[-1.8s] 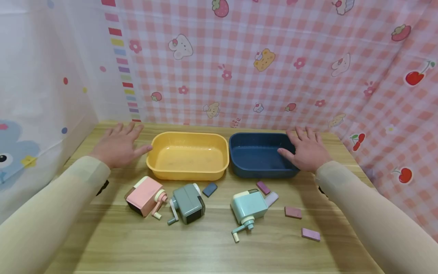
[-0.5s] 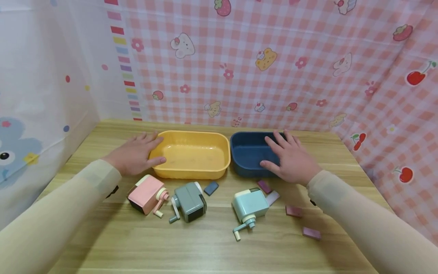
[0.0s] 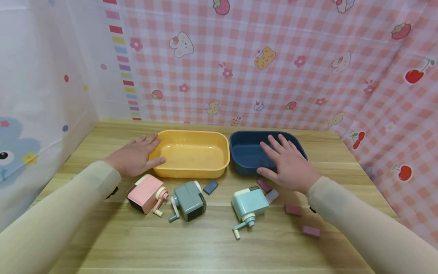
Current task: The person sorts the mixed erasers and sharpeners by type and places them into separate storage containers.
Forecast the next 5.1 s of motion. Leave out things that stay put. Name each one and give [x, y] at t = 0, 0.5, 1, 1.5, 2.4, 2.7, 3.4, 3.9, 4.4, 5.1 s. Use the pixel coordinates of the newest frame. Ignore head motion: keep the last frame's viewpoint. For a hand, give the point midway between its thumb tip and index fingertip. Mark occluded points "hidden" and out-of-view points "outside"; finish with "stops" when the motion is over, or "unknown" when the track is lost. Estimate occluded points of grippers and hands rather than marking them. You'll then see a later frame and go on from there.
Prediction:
light blue crank pencil sharpener: [250, 204] [250, 204] [250, 204] [250, 204] [246, 205] [246, 204] [246, 203] [247, 201] [243, 186] [238, 172]

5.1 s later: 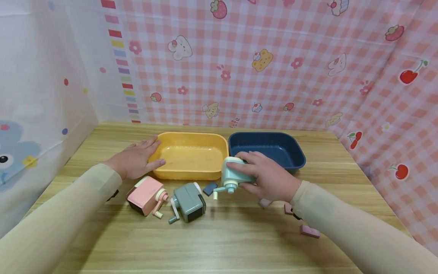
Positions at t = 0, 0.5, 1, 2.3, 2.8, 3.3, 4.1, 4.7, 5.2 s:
light blue crank pencil sharpener: [237, 173] [229, 163] [221, 156] [200, 146] [192, 147] [184, 149] [176, 152] stops
right hand: [230, 175] [223, 165] [216, 156] [195, 145] [188, 146] [181, 148] [173, 151] stops

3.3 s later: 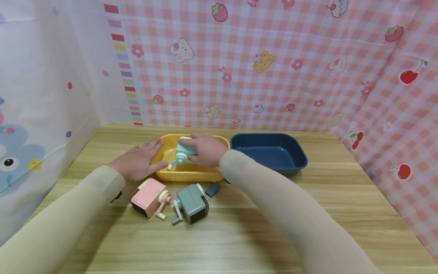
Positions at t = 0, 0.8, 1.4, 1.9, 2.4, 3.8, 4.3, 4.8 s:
light blue crank pencil sharpener: [186, 150] [178, 154] [177, 157] [176, 156] [178, 156] stops
right hand: [183, 150] [175, 153] [175, 154] [175, 153] [175, 153] [184, 160] [186, 174] [187, 189]

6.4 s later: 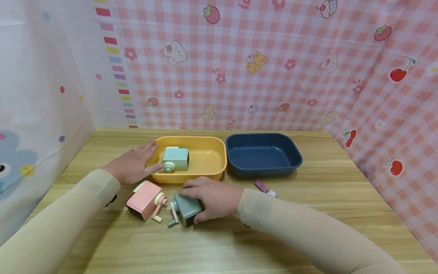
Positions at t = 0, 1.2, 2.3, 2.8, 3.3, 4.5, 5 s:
gray-green crank pencil sharpener: [188, 206] [189, 206] [189, 206] [189, 206] [187, 200] [190, 175] [192, 165]
right hand: [185, 204] [186, 204] [186, 204] [185, 203] [182, 198] [186, 172] [189, 164]

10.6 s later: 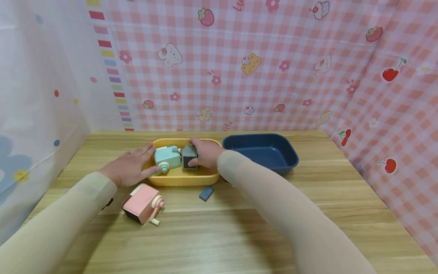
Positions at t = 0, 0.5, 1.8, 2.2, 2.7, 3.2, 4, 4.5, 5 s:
right hand: [188, 151] [190, 150] [183, 149] [171, 161] [150, 189] [141, 208] [143, 218] [147, 212] [147, 207]

